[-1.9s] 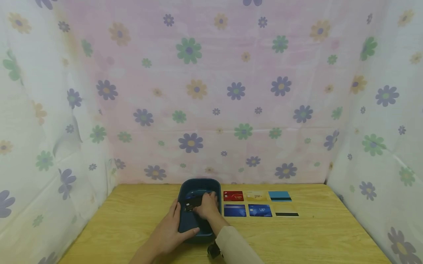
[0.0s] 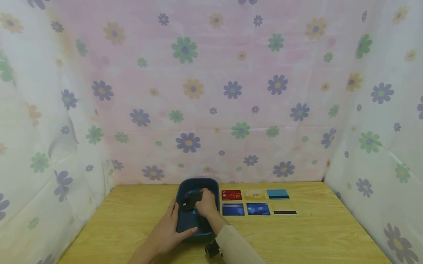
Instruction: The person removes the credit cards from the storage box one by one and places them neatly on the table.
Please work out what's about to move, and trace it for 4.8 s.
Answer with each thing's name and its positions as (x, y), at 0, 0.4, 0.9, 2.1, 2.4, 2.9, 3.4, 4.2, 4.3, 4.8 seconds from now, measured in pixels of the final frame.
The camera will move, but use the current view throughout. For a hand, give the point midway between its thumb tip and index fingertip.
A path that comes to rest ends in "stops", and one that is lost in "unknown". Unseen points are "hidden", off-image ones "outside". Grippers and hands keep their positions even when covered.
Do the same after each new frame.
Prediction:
black credit card: (193, 201) (193, 200) (192, 199) (199, 199) (204, 199) (212, 202) (219, 201) (231, 204) (233, 206) (236, 215)
right hand: (195, 197) (195, 197) (194, 194) (200, 194) (206, 195) (214, 197) (220, 198) (233, 202) (234, 203) (239, 214)

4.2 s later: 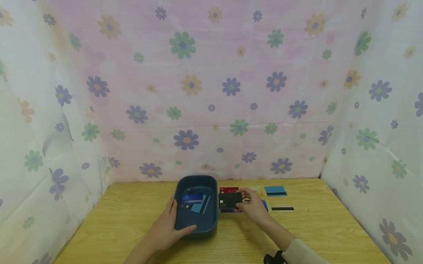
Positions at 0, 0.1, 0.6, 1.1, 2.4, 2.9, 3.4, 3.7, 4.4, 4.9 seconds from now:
black credit card: (230, 201) (232, 203) (234, 212) (234, 220) (233, 223) stops
right hand: (231, 199) (233, 201) (237, 211) (236, 218) (234, 219) (234, 220) (233, 220) (233, 221) (229, 211) (222, 207)

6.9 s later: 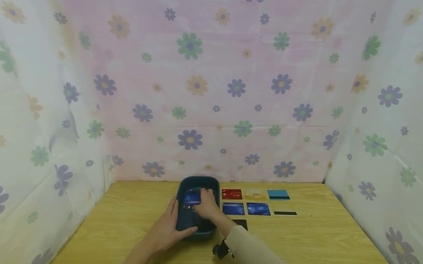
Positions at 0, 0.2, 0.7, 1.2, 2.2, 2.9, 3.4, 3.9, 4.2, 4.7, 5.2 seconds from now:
dark blue card with pale stripe: (194, 198) (194, 198) (194, 198) (194, 198) (193, 200) (192, 198) (191, 197) (194, 191) (201, 194) (210, 202) (219, 205)
right hand: (192, 199) (194, 199) (194, 200) (194, 201) (196, 197) (194, 195) (193, 195) (196, 188) (204, 191) (212, 197) (221, 201)

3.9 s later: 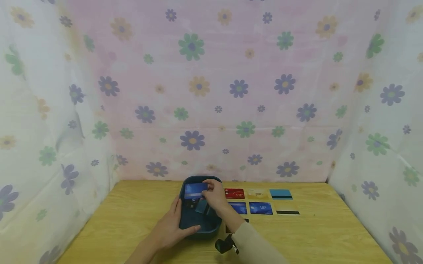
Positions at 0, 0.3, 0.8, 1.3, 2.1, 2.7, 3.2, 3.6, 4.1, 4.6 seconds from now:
dark blue card with pale stripe: (196, 191) (204, 194) (213, 202) (221, 205) (244, 209) (260, 216) (265, 220) (266, 225) stops
right hand: (198, 187) (206, 190) (215, 197) (223, 201) (246, 206) (262, 213) (267, 217) (266, 221) stops

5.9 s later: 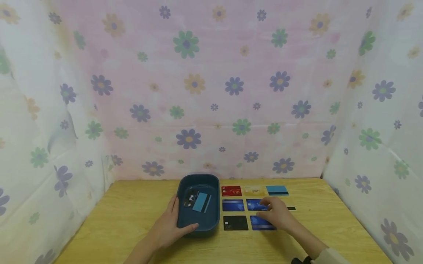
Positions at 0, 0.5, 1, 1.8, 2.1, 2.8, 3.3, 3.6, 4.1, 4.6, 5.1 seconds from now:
light blue card with black stripe: (202, 202) (202, 202) (202, 202) (202, 202) (202, 202) (202, 202) (198, 202) (198, 203) (194, 211) stops
right hand: (253, 209) (241, 206) (228, 204) (212, 202) (205, 203) (194, 199) (197, 198) (198, 199) (194, 206) stops

